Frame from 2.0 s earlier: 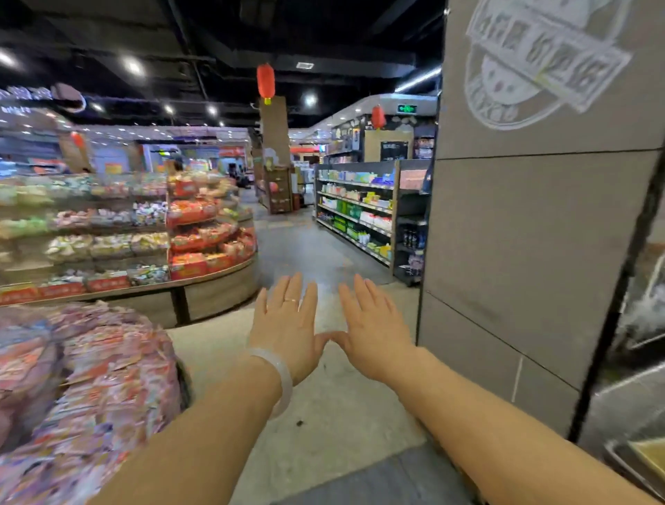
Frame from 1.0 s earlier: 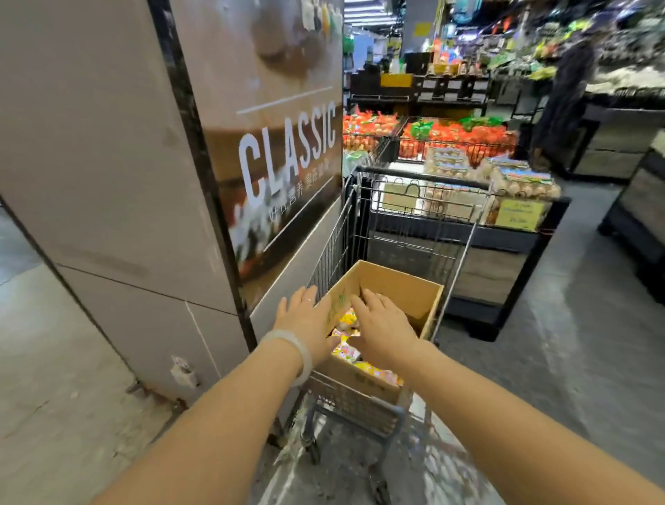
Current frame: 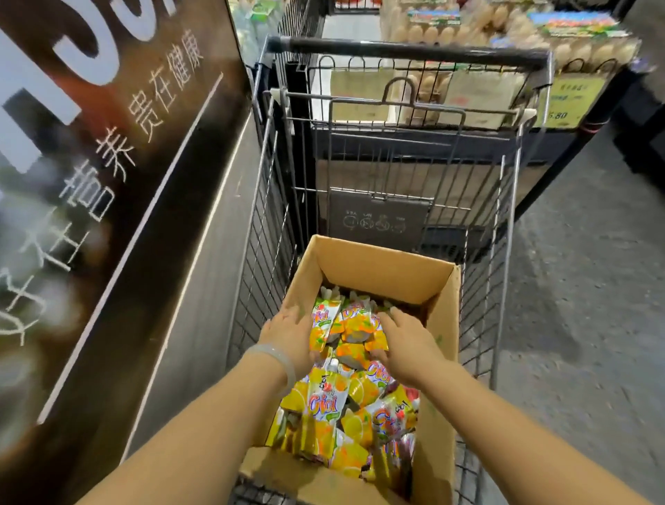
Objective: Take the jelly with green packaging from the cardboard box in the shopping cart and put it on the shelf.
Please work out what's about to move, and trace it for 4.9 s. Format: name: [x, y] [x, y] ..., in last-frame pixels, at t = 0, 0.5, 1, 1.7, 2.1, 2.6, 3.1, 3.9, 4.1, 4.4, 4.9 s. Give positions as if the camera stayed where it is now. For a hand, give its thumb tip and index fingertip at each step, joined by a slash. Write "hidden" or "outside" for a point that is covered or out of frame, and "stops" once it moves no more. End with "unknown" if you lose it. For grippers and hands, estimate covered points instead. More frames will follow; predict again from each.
green jelly pouch: [325, 318] [325, 318] [324, 323] [330, 367] [333, 337] [316, 311] outside hidden hidden hidden hidden
green jelly pouch: [357, 320] [357, 320] [360, 336] [366, 364] [377, 340] [384, 304] outside hidden hidden hidden hidden
left hand: [323, 348]/[311, 312] [332, 334]/[316, 315] [332, 331]/[335, 329] [335, 381]/[328, 370] [333, 361]/[330, 332] [333, 335]/[317, 311] outside unknown
right hand: [369, 346]/[378, 305] [355, 317]/[374, 305] [353, 345]/[369, 339] [357, 366]/[367, 358] [369, 355]/[374, 334] [382, 336]/[376, 305] outside unknown

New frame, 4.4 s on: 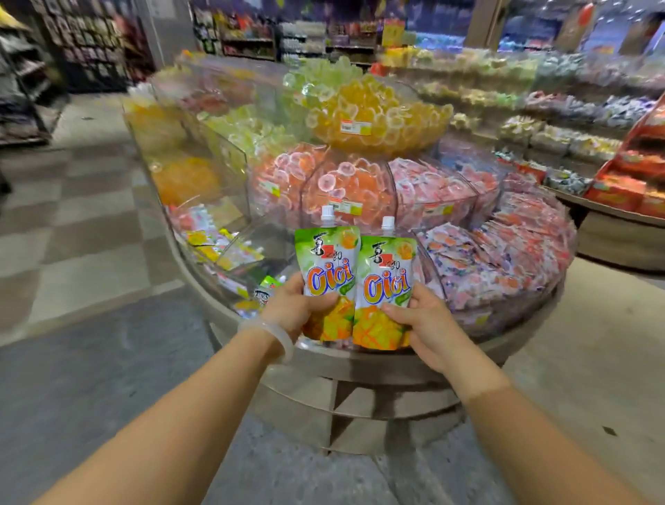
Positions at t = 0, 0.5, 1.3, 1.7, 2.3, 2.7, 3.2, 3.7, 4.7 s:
green jelly pouch: [328, 283] [257, 199] [284, 250] [279, 259] [284, 263] [286, 249] [288, 257] [286, 257] [273, 231]
green jelly pouch: [383, 291] [300, 210] [314, 264] [305, 293] [303, 313] stops
left hand: [338, 300]/[335, 282] [264, 216]/[262, 206] [286, 265]/[288, 259] [282, 270]/[282, 266] [287, 275]/[287, 272] [282, 263]/[285, 254] [284, 277]/[276, 270] [274, 278]/[270, 278] [368, 267]/[384, 247]
right hand: [378, 311]/[381, 284] [296, 224]/[298, 205] [308, 258]/[312, 259] [300, 283]/[305, 293] [287, 319]/[297, 297] [295, 259]/[297, 263] [293, 264]/[294, 265] [291, 263]/[292, 263] [367, 257]/[389, 243]

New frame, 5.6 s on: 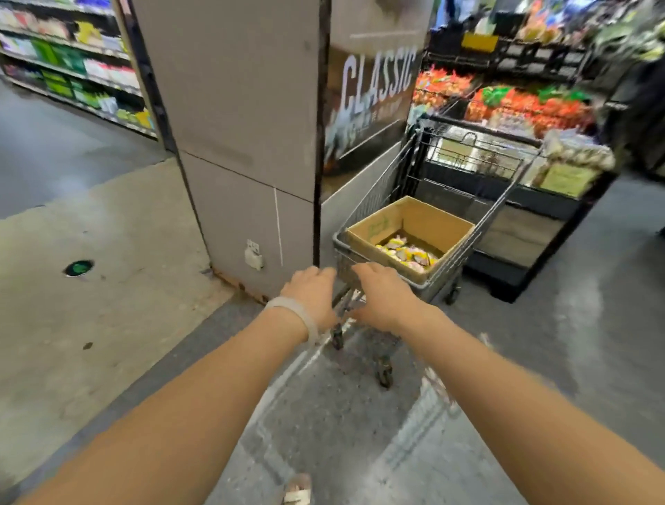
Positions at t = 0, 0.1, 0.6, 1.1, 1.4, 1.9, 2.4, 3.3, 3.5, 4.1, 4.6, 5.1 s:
green jelly pouch: hidden hidden [396, 247] [396, 247] [396, 247] [396, 247] [398, 250] [399, 249] [400, 234] [379, 194] [272, 224] [17, 396]
green jelly pouch: hidden hidden [421, 256] [421, 256] [421, 256] [421, 256] [421, 254] [415, 255] [425, 236] [411, 181] [309, 199] [91, 325]
left hand: [340, 314]/[330, 275] [351, 284]/[344, 252] [387, 228]/[389, 210] [404, 205]/[402, 197] [401, 222]/[401, 215] [403, 242]/[396, 240] [410, 248]/[396, 250] [400, 244]/[397, 242] [404, 230]/[401, 227] [392, 198]/[386, 190] [296, 227]/[278, 220] [69, 400]/[30, 384]
right hand: [344, 312]/[352, 268] [355, 282]/[363, 249] [400, 230]/[409, 212] [420, 206]/[431, 199] [420, 231]/[427, 227] [419, 250]/[426, 257] [416, 252]/[427, 258] [409, 253]/[420, 260] [416, 238]/[426, 236] [410, 185]/[407, 181] [309, 206]/[303, 198] [91, 339]/[73, 326]

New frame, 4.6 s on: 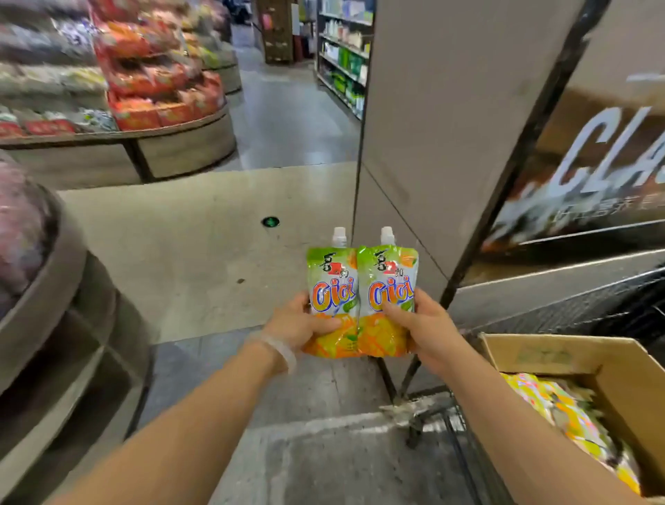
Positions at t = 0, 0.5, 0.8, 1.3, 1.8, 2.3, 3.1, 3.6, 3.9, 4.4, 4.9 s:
green jelly pouch: [334, 301] outside outside outside hidden outside outside outside outside outside outside
green jelly pouch: [387, 300] [63, 336] outside outside outside outside outside outside outside outside outside
left hand: [346, 327]/[339, 302] [3, 394]/outside outside outside unknown
right hand: [380, 310]/[380, 293] [53, 350]/[55, 328] outside outside outside outside outside outside outside outside outside

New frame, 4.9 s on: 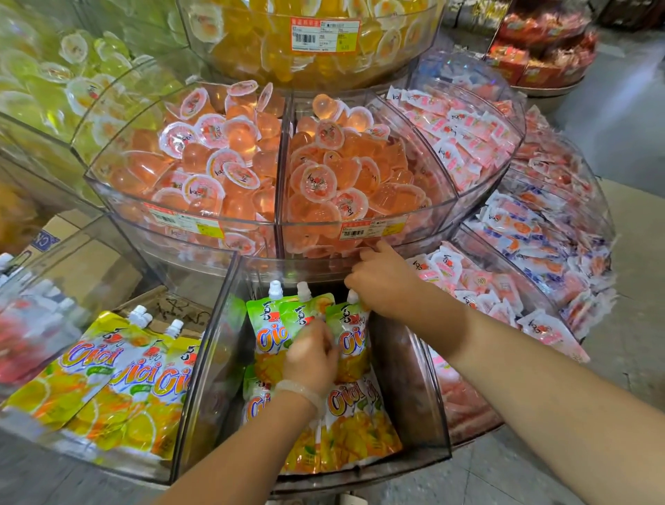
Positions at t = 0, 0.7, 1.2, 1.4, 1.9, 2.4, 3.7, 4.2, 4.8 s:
green jelly pouch: [350, 339] [353, 339] [347, 338] [349, 333] [348, 329] [348, 330] [464, 467] hidden hidden
green jelly pouch: [308, 323] [309, 330] [311, 330] [310, 332] [307, 332] [309, 336] [431, 477] hidden hidden
left hand: [336, 343]/[329, 342] [334, 358]/[331, 356] [330, 362]/[332, 358] [336, 361]/[335, 357] [337, 360]/[330, 359] [308, 364]/[282, 359] outside outside outside
right hand: [359, 280]/[353, 278] [363, 287]/[351, 277] [353, 289]/[346, 274] [337, 333]/[342, 332] [355, 356]/[365, 335] [337, 367]/[355, 350] outside outside unknown

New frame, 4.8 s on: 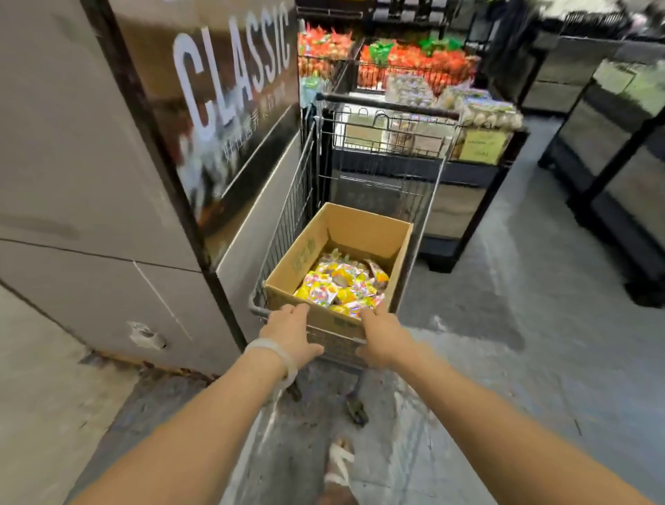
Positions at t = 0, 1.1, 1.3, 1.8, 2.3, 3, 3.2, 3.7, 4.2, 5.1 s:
green jelly pouch: hidden [347, 266] [347, 269] [342, 264] [338, 271] [327, 227] [308, 233] outside hidden hidden
green jelly pouch: [377, 273] [377, 273] [374, 273] [353, 277] [352, 283] [354, 235] [338, 229] [158, 413] hidden hidden
left hand: [324, 346]/[307, 309] [343, 263]/[336, 260] [349, 268]/[334, 264] [341, 274]/[336, 265] [336, 272]/[333, 271] [345, 236]/[328, 230] [329, 245]/[306, 238] [156, 499]/[97, 486] unknown
right hand: [355, 349]/[363, 319] [365, 266]/[379, 263] [366, 272]/[378, 271] [342, 266]/[355, 275] [348, 277]/[351, 277] [353, 233]/[350, 225] [339, 229]/[336, 220] [166, 444]/[137, 413] unknown

